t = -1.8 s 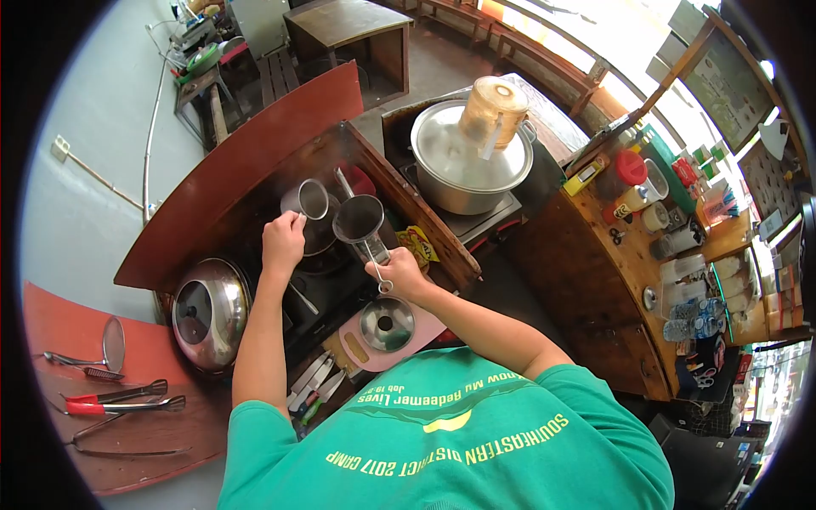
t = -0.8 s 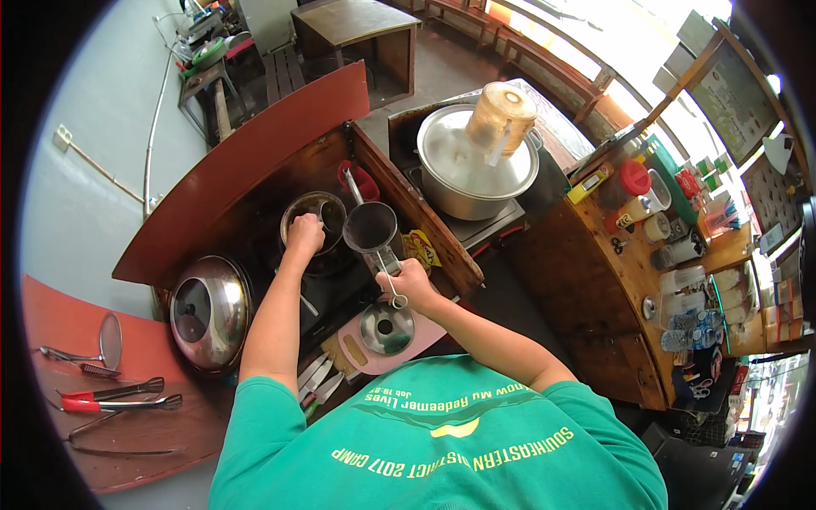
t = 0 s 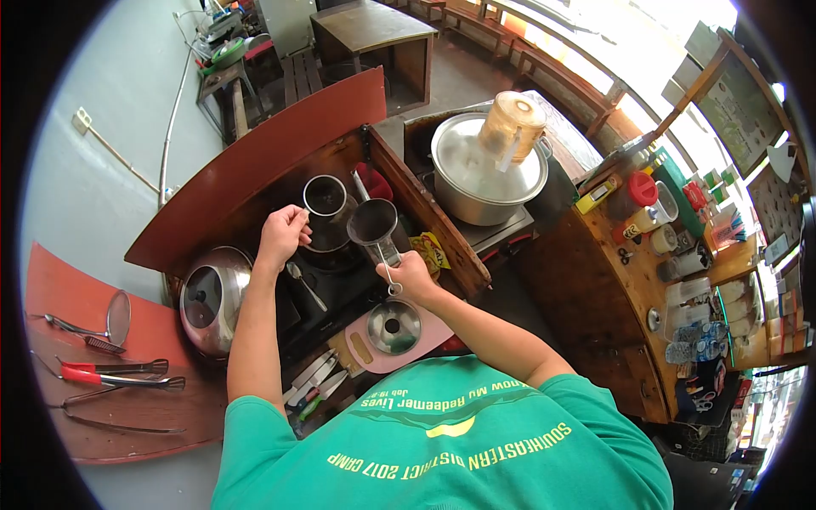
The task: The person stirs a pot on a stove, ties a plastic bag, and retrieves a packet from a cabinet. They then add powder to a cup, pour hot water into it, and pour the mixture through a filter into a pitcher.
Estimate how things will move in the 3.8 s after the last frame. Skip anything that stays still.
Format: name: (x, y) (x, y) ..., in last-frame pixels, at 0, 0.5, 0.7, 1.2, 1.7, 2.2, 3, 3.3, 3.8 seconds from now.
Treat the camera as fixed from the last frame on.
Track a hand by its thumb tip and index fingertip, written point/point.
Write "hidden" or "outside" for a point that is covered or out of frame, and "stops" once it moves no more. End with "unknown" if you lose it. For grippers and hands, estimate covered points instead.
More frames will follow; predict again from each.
small steel mug: (325, 198) (348, 197) (359, 199) (317, 206) (320, 213) (332, 217) (327, 196) (339, 199) (358, 197)
left hand: (306, 210)/(308, 224) (341, 232)/(337, 232) (341, 238)/(340, 231) (324, 224)/(319, 227) (326, 226)/(327, 226) (337, 227)/(333, 227) (306, 208)/(308, 219) (326, 216)/(324, 219) (344, 239)/(342, 235)

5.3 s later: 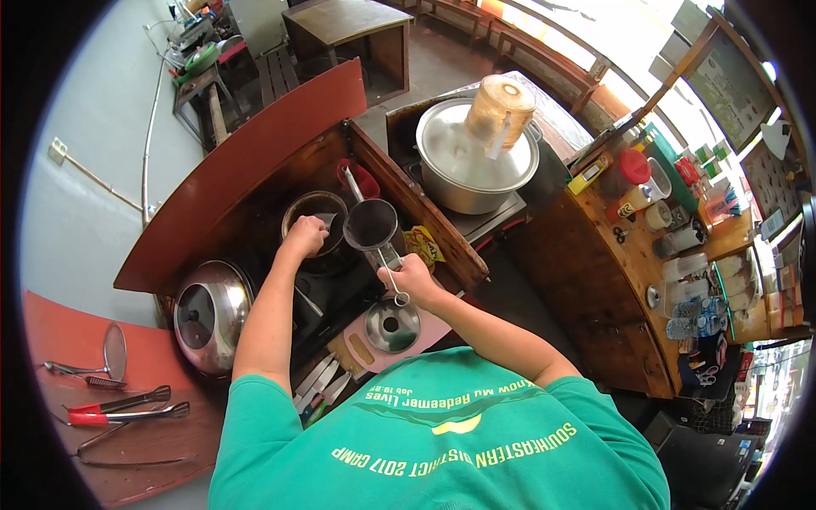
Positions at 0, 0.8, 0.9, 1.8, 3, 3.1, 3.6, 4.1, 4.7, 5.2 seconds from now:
small steel mug: (324, 223) (321, 201) (327, 200) (357, 220) (309, 220) stops
tall steel pitcher with spout: (380, 241) (379, 239) (379, 237) (389, 251) (380, 270) (379, 270) (373, 268) stops
cloth filter with wire handle: (371, 224) (368, 220) (367, 218) (381, 232) (343, 235) (340, 234) (329, 233) stops
left hand: (326, 234)/(320, 232) (297, 211)/(297, 223) (303, 211)/(302, 222) (332, 261)/(332, 253) (301, 238)/(300, 245) (301, 237)/(301, 245) (302, 241)/(305, 250) (301, 239)/(304, 246) stops
right hand: (380, 273)/(393, 285) (375, 266)/(388, 278) (374, 265)/(389, 277) (390, 277)/(400, 285) (384, 268)/(408, 275) (381, 266)/(403, 272) (368, 260)/(388, 264) (366, 260)/(386, 261) (365, 260)/(378, 262) (363, 256)/(384, 258)

